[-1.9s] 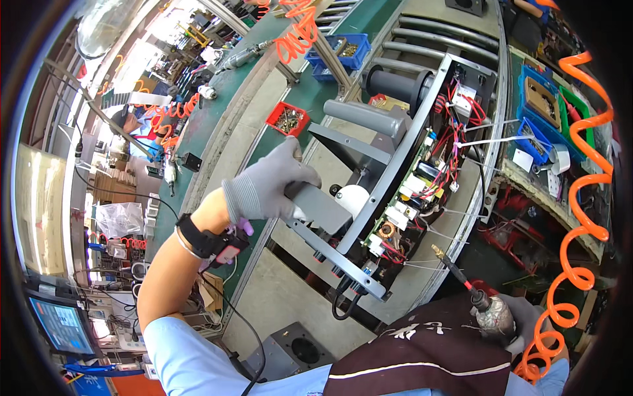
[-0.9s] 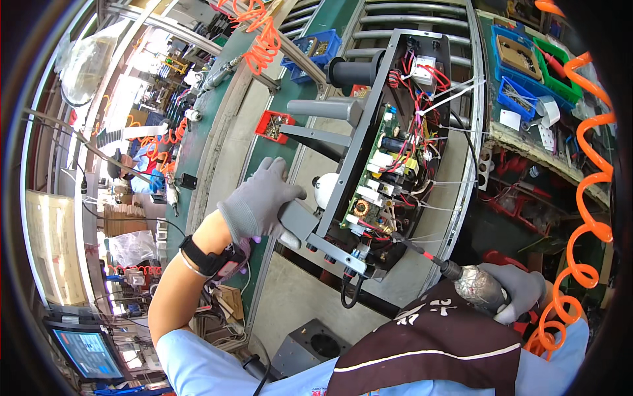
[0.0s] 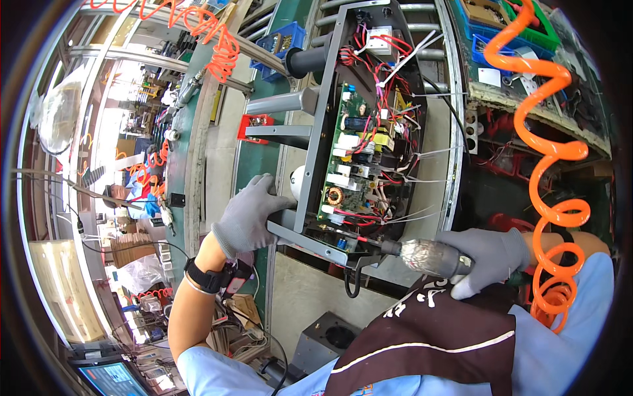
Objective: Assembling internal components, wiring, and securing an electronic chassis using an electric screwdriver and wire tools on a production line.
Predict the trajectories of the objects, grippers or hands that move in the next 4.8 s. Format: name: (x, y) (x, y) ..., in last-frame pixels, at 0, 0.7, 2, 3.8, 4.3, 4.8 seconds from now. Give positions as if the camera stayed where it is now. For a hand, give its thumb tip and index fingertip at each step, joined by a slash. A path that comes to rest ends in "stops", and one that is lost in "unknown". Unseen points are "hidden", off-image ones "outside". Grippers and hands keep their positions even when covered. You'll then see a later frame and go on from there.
pneumatic screwdriver: (431, 257) (424, 257) (476, 255) (493, 242) (480, 272) (469, 245)
gray metal bracket plate: (284, 219) (287, 217) (269, 193) stops
brass screw: hidden hidden hidden (356, 241) (390, 271) (376, 220)
left hand: (285, 235)/(293, 205) (286, 235)/(296, 204) (221, 242)/(214, 228) (330, 248)/(352, 233) (384, 269)/(390, 262) (245, 241)/(239, 211)
right hand: (457, 297)/(433, 257) (441, 304)/(430, 251) (490, 303)/(470, 253) (527, 279)/(470, 220) (501, 293)/(468, 247) (491, 273)/(456, 227)

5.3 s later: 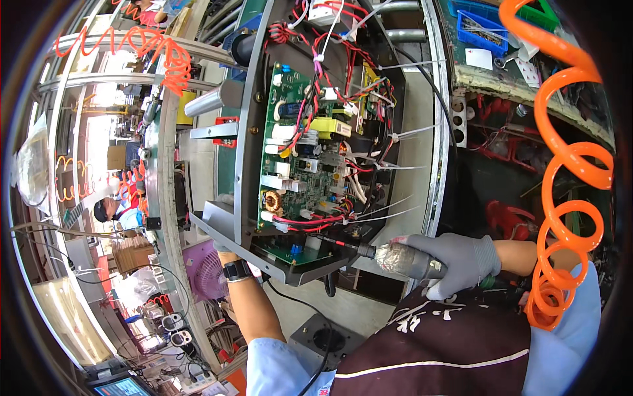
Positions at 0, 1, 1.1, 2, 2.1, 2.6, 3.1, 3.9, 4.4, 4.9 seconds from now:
open gray electronic chassis: (315, 139) (315, 139) (315, 139) (315, 139) (315, 139) (331, 150) (327, 145) (325, 136) stops
pneumatic screwdriver: (404, 260) (392, 262) (391, 263) (610, 164) hidden hidden hidden hidden hidden hidden
left hand: (195, 225)/(230, 197) (195, 232)/(235, 203) (198, 231)/(236, 201) (196, 249)/(203, 228) (229, 265)/(203, 237) (246, 283)/(231, 268) (287, 253)/(244, 257) (263, 238)/(248, 234) (273, 206)/(259, 205) (260, 235)/(248, 234)
right hand: (434, 295)/(397, 242) (415, 296)/(383, 238) (414, 294)/(383, 238) (606, 155)/(603, 154) unknown

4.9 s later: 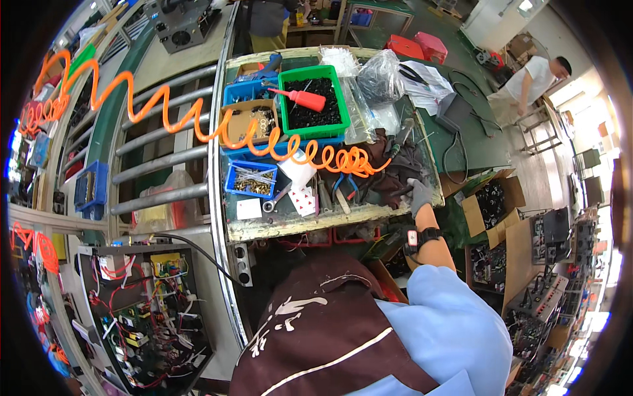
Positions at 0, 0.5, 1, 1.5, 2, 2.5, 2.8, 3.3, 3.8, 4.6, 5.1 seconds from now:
black-handled wire cutters: (401, 185) (270, 237) (201, 301) (172, 288) (155, 287) (139, 286) (135, 296) (130, 314) (125, 334) (170, 300) (170, 304)
bunch of white cable tie tails: hidden hidden hidden (177, 270) (175, 269) (161, 290) (150, 280) (144, 275) (134, 345) (177, 330) (167, 295)
left hand: (135, 387)/(131, 385) (210, 321)/(186, 309) (206, 287)/(214, 285) (168, 279)/(171, 273) (168, 275)/(170, 270) (152, 289)/(154, 276) (136, 283)/(133, 266) (136, 278)/(132, 269) (126, 342)/(138, 337) (171, 323)/(176, 314) (169, 288)/(172, 289)
right hand: (410, 179)/(412, 178) (311, 202)/(301, 189) (214, 275)/(211, 272) (196, 280)/(190, 265) (180, 258)/(180, 264) (175, 277)/(167, 263) (175, 275)/(163, 266) (167, 269)/(157, 258) (161, 311)/(141, 288) (206, 295)/(195, 272) (203, 293)/(191, 274)

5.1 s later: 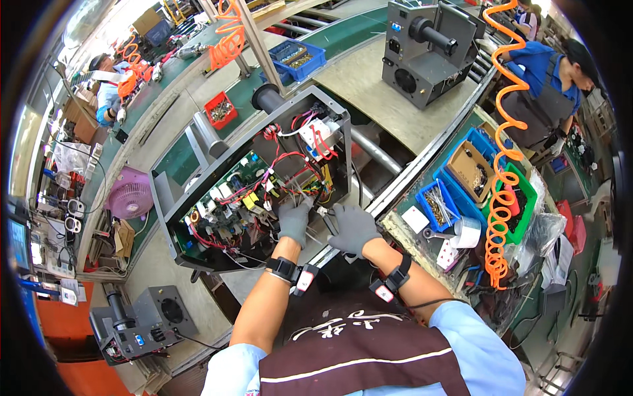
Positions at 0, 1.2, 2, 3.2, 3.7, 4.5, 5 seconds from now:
black-handled wire cutters: (328, 220) hidden (335, 242) (336, 237) (326, 238) (319, 244) (293, 236)
bunch of white cable tie tails: (299, 200) (299, 200) (281, 277) (313, 260) (311, 239) (302, 241) (279, 254)
left hand: (309, 198)/(308, 201) (302, 191)/(302, 201) (292, 272)/(300, 270) (304, 247)/(313, 254) (305, 229)/(308, 231) (298, 235)/(300, 239) (269, 246)/(279, 243)
right hand: (335, 235)/(341, 212) (304, 226)/(313, 201) (335, 254)/(340, 231) (342, 246)/(343, 228) (332, 250)/(331, 226) (318, 254)/(324, 239) (294, 245)/(302, 225)

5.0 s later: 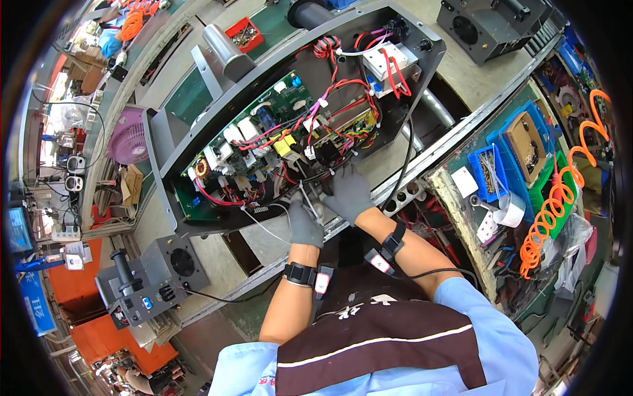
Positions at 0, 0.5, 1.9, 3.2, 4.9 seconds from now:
black-handled wire cutters: (327, 182) (323, 166) (324, 202) (284, 199) (275, 186)
bunch of white cable tie tails: (310, 204) (307, 198) (304, 217) (262, 223) (250, 234)
left hand: (298, 193)/(310, 190) (305, 188)/(314, 184) (299, 210)/(316, 226) (261, 219)/(270, 219) (255, 229)/(278, 222)
right hand: (328, 193)/(339, 170) (323, 178)/(322, 158) (328, 214)/(329, 187) (301, 225)/(289, 196) (289, 215)/(278, 194)

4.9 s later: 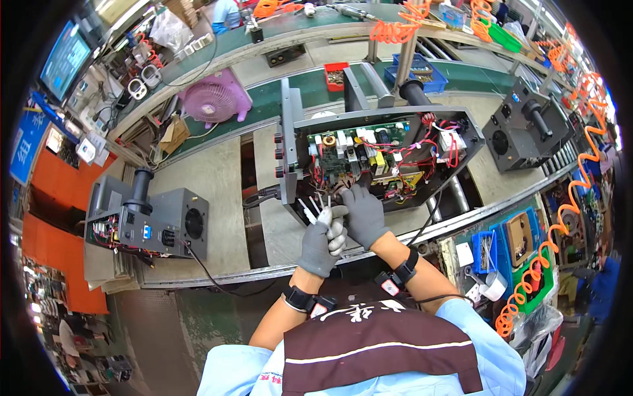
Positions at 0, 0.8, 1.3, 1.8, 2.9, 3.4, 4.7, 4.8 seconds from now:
black-handled wire cutters: (343, 190) (404, 266) (423, 287) (478, 357) hidden hidden hidden hidden
bunch of white cable tie tails: (316, 211) (293, 326) hidden hidden hidden hidden hidden hidden
red glue squeeze bottle: hidden hidden hidden (535, 277) (544, 280) (564, 208) (373, 93) (375, 93)
left hand: (324, 208)/(343, 212) (296, 322)/(301, 327) (277, 287)/(277, 286) (227, 227)/(223, 219) (296, 170)/(277, 144) (316, 181)/(289, 144) (330, 182)/(294, 140) (330, 182)/(293, 140)
right hand: (340, 218)/(344, 196) (400, 273)/(403, 264) (421, 301)/(425, 285) (467, 366)/(481, 362) (547, 284)/(544, 285) (580, 226)/(568, 195) (347, 80)/(371, 65) (347, 81)/(371, 64)

